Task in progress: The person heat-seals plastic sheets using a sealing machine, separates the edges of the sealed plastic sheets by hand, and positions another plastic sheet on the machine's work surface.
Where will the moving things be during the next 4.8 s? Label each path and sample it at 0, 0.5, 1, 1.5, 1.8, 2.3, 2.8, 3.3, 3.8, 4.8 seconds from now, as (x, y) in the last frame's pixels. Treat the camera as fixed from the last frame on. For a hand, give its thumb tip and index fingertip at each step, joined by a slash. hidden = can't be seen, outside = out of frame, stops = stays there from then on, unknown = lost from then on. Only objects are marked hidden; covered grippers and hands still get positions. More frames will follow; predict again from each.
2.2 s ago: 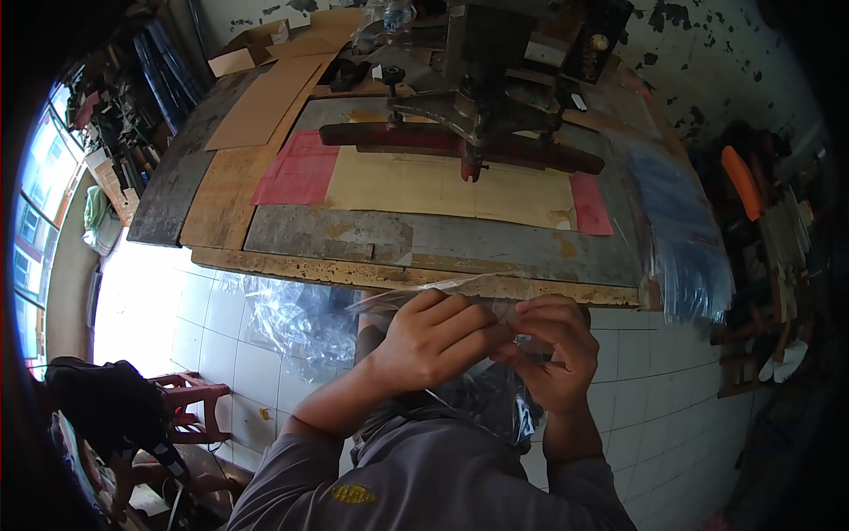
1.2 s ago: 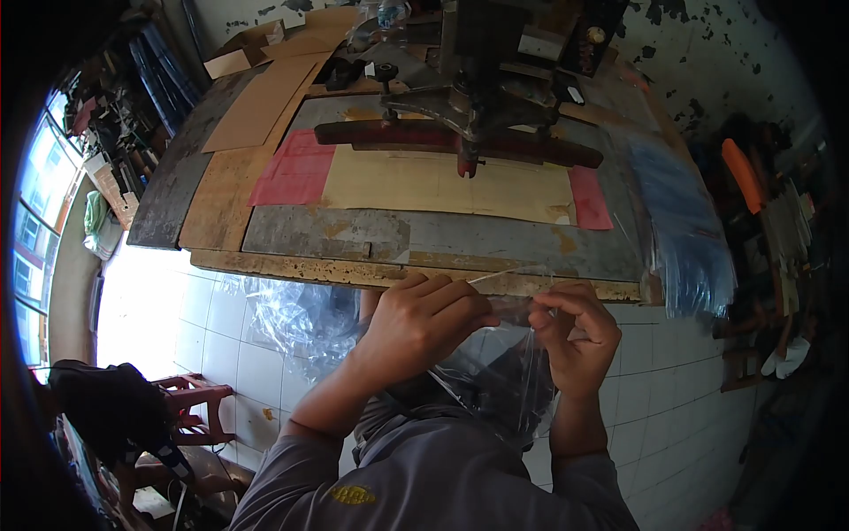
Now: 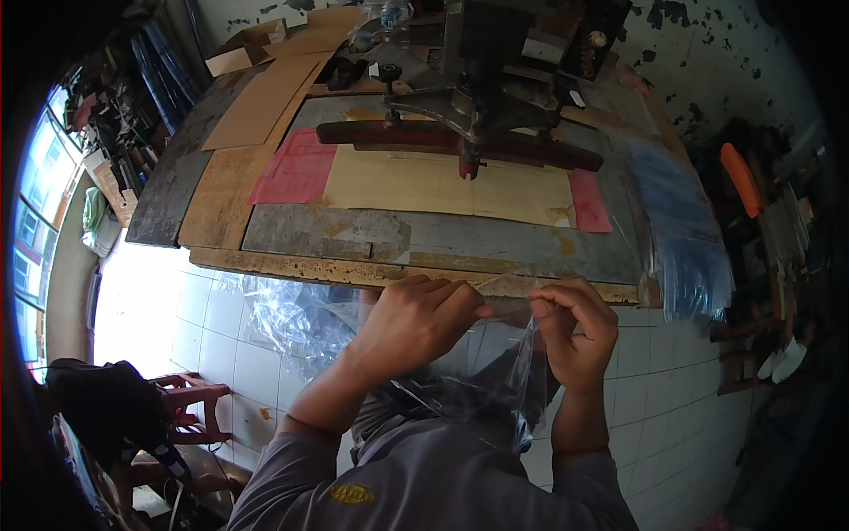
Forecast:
clear plastic sheet bag: (480, 361) (481, 358) (483, 364) (486, 365) (488, 368) (490, 370) (484, 368) (486, 369) (493, 340) (458, 313)
left hand: (485, 315)/(458, 310) (488, 309)/(463, 306) (489, 313)/(486, 297) (484, 314)/(473, 302) (504, 316)/(497, 300) (512, 314)/(504, 303) (515, 322)/(501, 292) (517, 326)/(505, 287) (422, 282)/(420, 273) (384, 221)/(383, 206)
right hand: (532, 304)/(536, 292) (527, 306)/(533, 296) (517, 313)/(526, 302) (515, 310)/(526, 303) (516, 312)/(522, 309) (516, 317)/(532, 293) (522, 313)/(526, 304) (530, 302)/(531, 304) (653, 283)/(647, 270) (573, 234)/(568, 233)

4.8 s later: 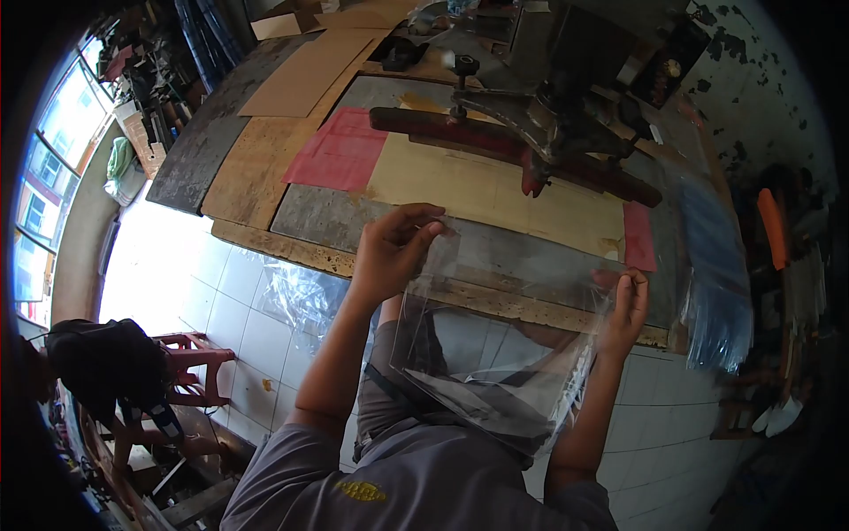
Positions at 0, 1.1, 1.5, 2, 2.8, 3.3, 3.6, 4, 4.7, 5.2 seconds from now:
clear plastic sheet bag: (499, 339) (509, 357) (528, 378) (540, 390) (542, 391) (548, 387) (544, 386) (543, 389) (540, 395) (546, 393)
left hand: (436, 229)/(436, 211) (424, 278)/(433, 264) (518, 363)/(514, 343) (532, 365)/(537, 354) (503, 386)/(507, 377) (460, 358)/(457, 340) (457, 353)/(459, 339) (450, 346)/(447, 342) (473, 369)/(485, 349) (524, 378)/(527, 362)
right hand: (626, 275)/(620, 271) (633, 298)/(620, 292) (632, 382)/(612, 365) (607, 400)/(598, 394) (630, 394)/(620, 390) (682, 405)/(677, 407) (677, 414)/(674, 413) (684, 398)/(680, 400) (656, 399)/(651, 397) (634, 408)/(631, 407)

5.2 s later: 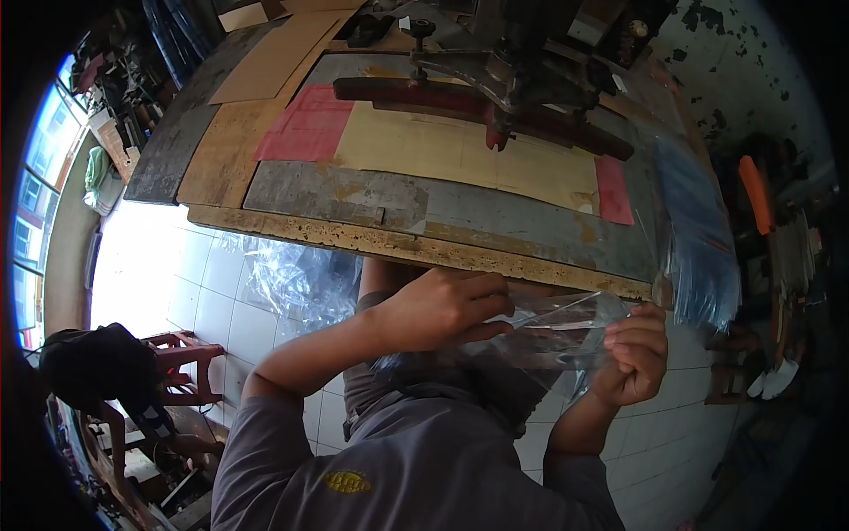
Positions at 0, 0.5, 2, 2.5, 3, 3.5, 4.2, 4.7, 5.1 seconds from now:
clear plastic sheet bag: (524, 341) (526, 343) (477, 310) (474, 312) (471, 309) (491, 295) (497, 298) (489, 299) (479, 288)
left hand: (501, 330)/(503, 312) (491, 321)/(497, 312) (410, 212)/(410, 185) (394, 194)/(407, 204) (382, 193)/(398, 192) (378, 180)/(389, 180) (393, 174)/(405, 167) (400, 173)/(417, 165) (379, 161)/(396, 151)
right hand: (620, 351)/(616, 350) (608, 348)/(611, 350) (601, 245)/(588, 240) (599, 242)/(588, 240) (594, 241)/(585, 238) (630, 231)/(618, 227) (638, 218)/(627, 214) (623, 227)/(615, 222) (612, 241)/(606, 215)

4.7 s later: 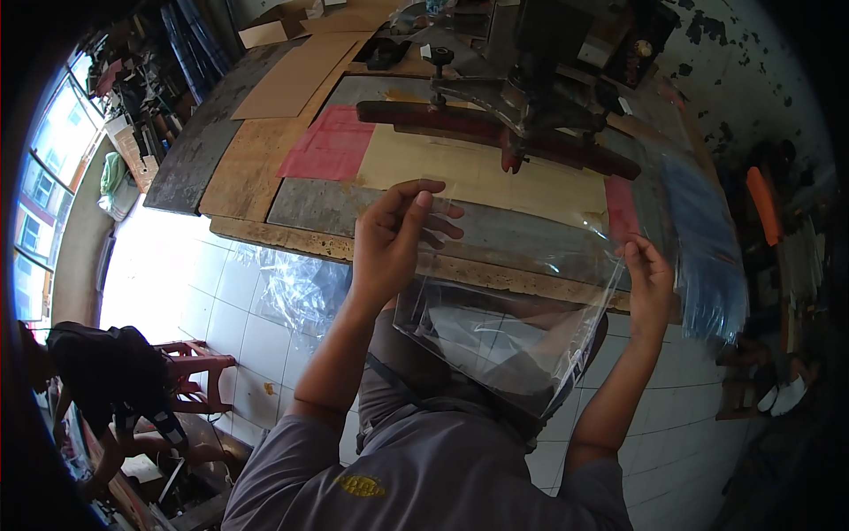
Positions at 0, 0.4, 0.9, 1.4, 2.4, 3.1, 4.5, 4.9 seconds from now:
left hand: (425, 193)/(440, 186) (404, 182)/(420, 173) (397, 174)/(411, 166) (389, 171)/(406, 162) (383, 182)/(399, 174) (375, 183)/(391, 174) (429, 197)/(441, 195) (419, 188)/(435, 190)
right hand: (630, 244)/(623, 239) (619, 256)/(613, 232) (611, 272)/(619, 263) (631, 247)/(631, 248) (631, 253)/(624, 236) (623, 254)/(620, 264) (646, 244)/(639, 246) (643, 241)/(637, 243)

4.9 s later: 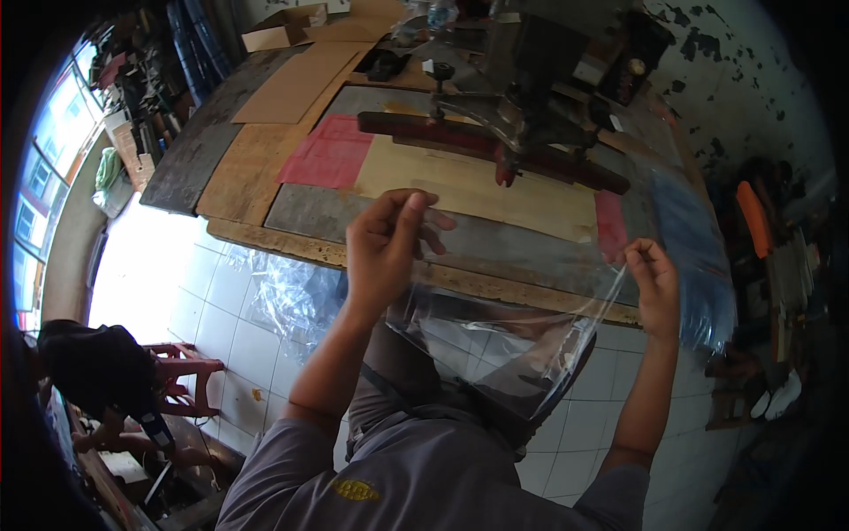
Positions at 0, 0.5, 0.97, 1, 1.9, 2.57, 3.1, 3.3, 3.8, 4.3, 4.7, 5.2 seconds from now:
clear plastic sheet bag: (501, 312) (498, 315) (476, 317) (477, 316) (497, 286) (494, 260) (497, 270) (500, 294) (505, 322) (502, 324) (508, 320) (503, 318)
left hand: (419, 197)/(434, 200) (402, 214)/(413, 216) (384, 262)/(387, 256) (382, 262)/(385, 255) (430, 188)/(421, 190) (432, 177)/(428, 175) (431, 176)/(426, 173) (424, 191)/(420, 182) (382, 199)/(371, 173) (362, 199)/(374, 203) (364, 199)/(373, 191) (370, 200)/(376, 192)
right hand: (631, 252)/(625, 254) (609, 260)/(603, 261) (568, 301)/(575, 295) (567, 301)/(575, 295) (577, 214)/(581, 217) (564, 203)/(567, 202) (567, 221)/(572, 210) (586, 246)/(588, 232) (622, 250)/(614, 247) (631, 250)/(612, 262) (644, 244)/(617, 258) (633, 236)/(619, 238)

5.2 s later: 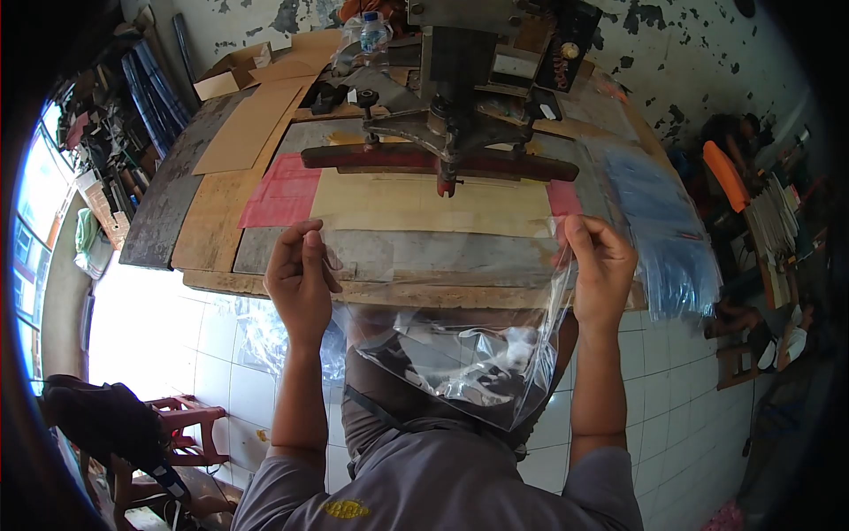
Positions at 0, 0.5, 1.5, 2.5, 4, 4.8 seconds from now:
clear plastic sheet bag: (451, 324) (452, 286) (448, 275) (454, 264) (452, 266) (454, 259)
left hand: (312, 234)/(318, 225) (372, 201)/(365, 207) (372, 201)/(369, 199) (372, 190)/(374, 185) (370, 191)/(373, 184) (333, 232)/(331, 223)
right hand: (572, 219)/(560, 225) (515, 204)/(521, 207) (519, 213)/(515, 202) (521, 197)/(516, 187) (522, 195)/(516, 185) (555, 231)/(553, 212)

